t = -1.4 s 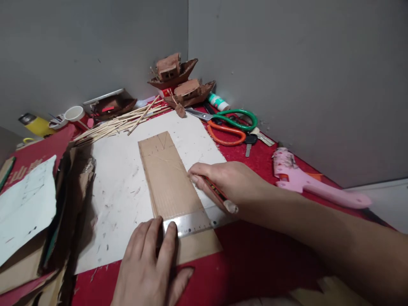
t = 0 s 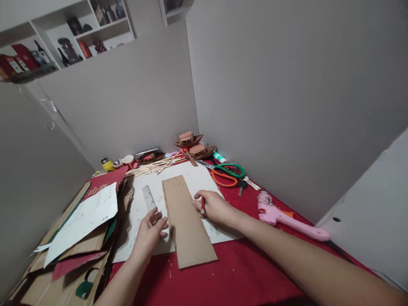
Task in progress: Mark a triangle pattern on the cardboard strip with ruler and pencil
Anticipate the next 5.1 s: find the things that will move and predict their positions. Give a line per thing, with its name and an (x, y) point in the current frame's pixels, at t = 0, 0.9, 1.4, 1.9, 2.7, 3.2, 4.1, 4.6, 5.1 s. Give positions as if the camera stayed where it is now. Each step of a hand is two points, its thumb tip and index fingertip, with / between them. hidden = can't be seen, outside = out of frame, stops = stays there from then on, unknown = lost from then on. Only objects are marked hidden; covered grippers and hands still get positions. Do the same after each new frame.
long brown cardboard strip: (187, 219) (135, 172) (126, 165) (122, 157) (132, 158) (132, 158) (134, 157) (139, 155) (140, 156)
clear plastic ruler: (151, 206) (114, 215) stops
red pencil: (203, 205) (169, 203) stops
scissors with orange and green handles: (223, 173) (223, 173) (209, 171) (202, 175) (184, 188) (182, 188) (183, 190) (186, 192) (186, 188)
left hand: (167, 215)/(158, 208) (141, 188)/(137, 189) (125, 170)/(127, 169) (128, 153)/(131, 156) (141, 155)/(149, 155) (143, 155)/(149, 156) (143, 157)/(150, 153) (148, 158)/(157, 156) (150, 159)/(159, 158)
right hand: (194, 202)/(193, 203) (206, 180)/(208, 172) (210, 166)/(212, 160) unknown

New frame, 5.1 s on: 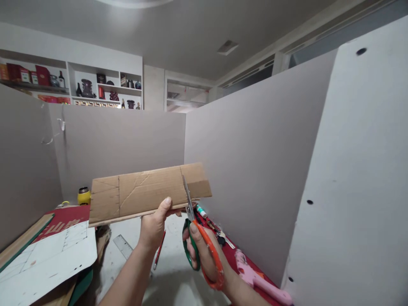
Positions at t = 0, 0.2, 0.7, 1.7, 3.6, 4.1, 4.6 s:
long brown cardboard strip: (149, 192) (151, 193) (153, 194) (160, 202) (178, 229) (212, 221) (216, 229)
scissors with orange and green handles: (196, 231) (198, 234) (199, 231) (209, 226) (207, 217) (238, 208) (244, 209)
left hand: (172, 198)/(174, 199) (172, 198)/(173, 197) (173, 198)/(173, 196) (183, 203)/(179, 198) (168, 231)/(166, 231) (177, 212)/(173, 209) (186, 217)/(182, 214)
right hand: (191, 223)/(184, 240) (191, 224)/(184, 243) (194, 223)/(186, 242) (200, 219)/(195, 239) (193, 216)/(198, 221) (220, 210)/(226, 217) (224, 209)/(227, 211)

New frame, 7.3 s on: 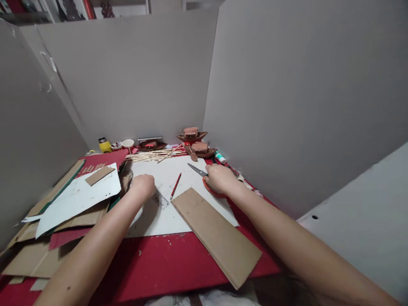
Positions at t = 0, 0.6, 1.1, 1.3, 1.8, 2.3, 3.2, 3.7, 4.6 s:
long brown cardboard strip: (214, 233) (214, 233) (214, 233) (214, 233) (214, 233) (205, 226) (206, 218) stops
clear plastic ruler: (157, 198) (150, 195) (151, 188) (173, 191) (178, 177) (181, 171) (183, 205) (181, 215) (181, 217)
red pencil: (175, 186) (180, 172) (196, 182) (203, 187) (225, 201) (217, 237) (208, 200) (216, 199) hidden
scissors with orange and green handles: (206, 176) (219, 178) (210, 178) (216, 173) (229, 177) stops
right hand: (200, 178)/(202, 174) (185, 183)/(184, 176) (213, 184)/(213, 179) (220, 180)/(220, 174) (224, 207)/(226, 192) (227, 255)/(209, 216) (207, 200)/(199, 202) (212, 196)/(211, 203) unknown

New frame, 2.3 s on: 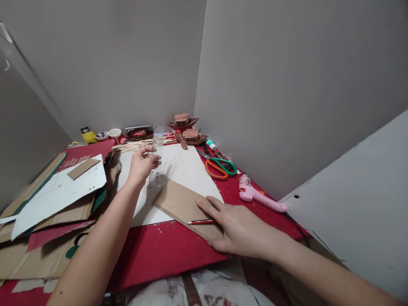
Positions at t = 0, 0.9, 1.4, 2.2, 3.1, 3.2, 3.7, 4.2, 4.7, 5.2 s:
clear plastic ruler: (157, 157) (171, 191) (170, 200) (171, 203) (168, 202) (168, 202) (166, 200) (165, 202) (166, 198) (168, 196)
red pencil: (205, 222) (196, 186) (204, 185) hidden (195, 194) (194, 194) (193, 199) (192, 202) stops
left hand: (158, 156)/(156, 150) (166, 212)/(174, 204) (166, 224)/(171, 205) (168, 232)/(175, 206) (165, 230)/(171, 205) (166, 231)/(171, 206) (164, 232)/(170, 204) (166, 237)/(170, 206) (169, 231)/(173, 202) (168, 227)/(173, 201)
right hand: (214, 238)/(198, 203) (196, 187)/(188, 190) (201, 182)/(199, 190) unknown

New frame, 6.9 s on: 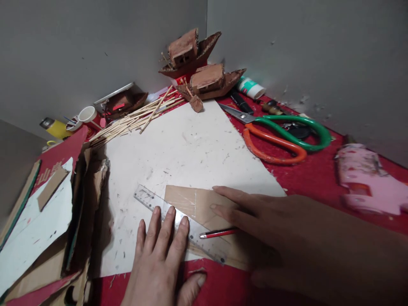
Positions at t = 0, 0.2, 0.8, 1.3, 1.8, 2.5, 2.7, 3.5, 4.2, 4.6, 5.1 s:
long brown cardboard strip: (233, 231) (233, 230) (233, 224) (233, 220) (232, 218) (236, 218) stops
clear plastic ruler: (180, 224) (180, 224) (174, 240) (158, 241) (186, 270) hidden hidden (144, 285) (190, 265) (189, 265) (182, 253)
red pencil: (223, 232) (230, 236) (263, 258) (298, 281) (312, 260) (313, 255) (313, 256) (312, 258) stops
left hand: (190, 261)/(187, 219) (188, 260)/(186, 220) (199, 294)/(190, 248) (181, 280)/(176, 244) (165, 283)/(175, 264) outside outside outside/(186, 302) (157, 268)/(180, 257) (166, 276)/(183, 258) (159, 265)/(177, 242)

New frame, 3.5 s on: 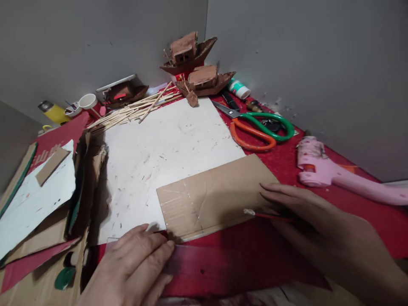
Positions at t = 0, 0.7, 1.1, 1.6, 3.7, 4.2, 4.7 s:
clear plastic ruler: (142, 235) (179, 226) (179, 227) (173, 219) stops
left hand: (163, 269)/(175, 246) (152, 228)/(172, 220) (159, 236)/(174, 222) (153, 228)/(170, 211) (188, 271)/(185, 222) (189, 270)/(185, 223) (185, 264)/(186, 221)

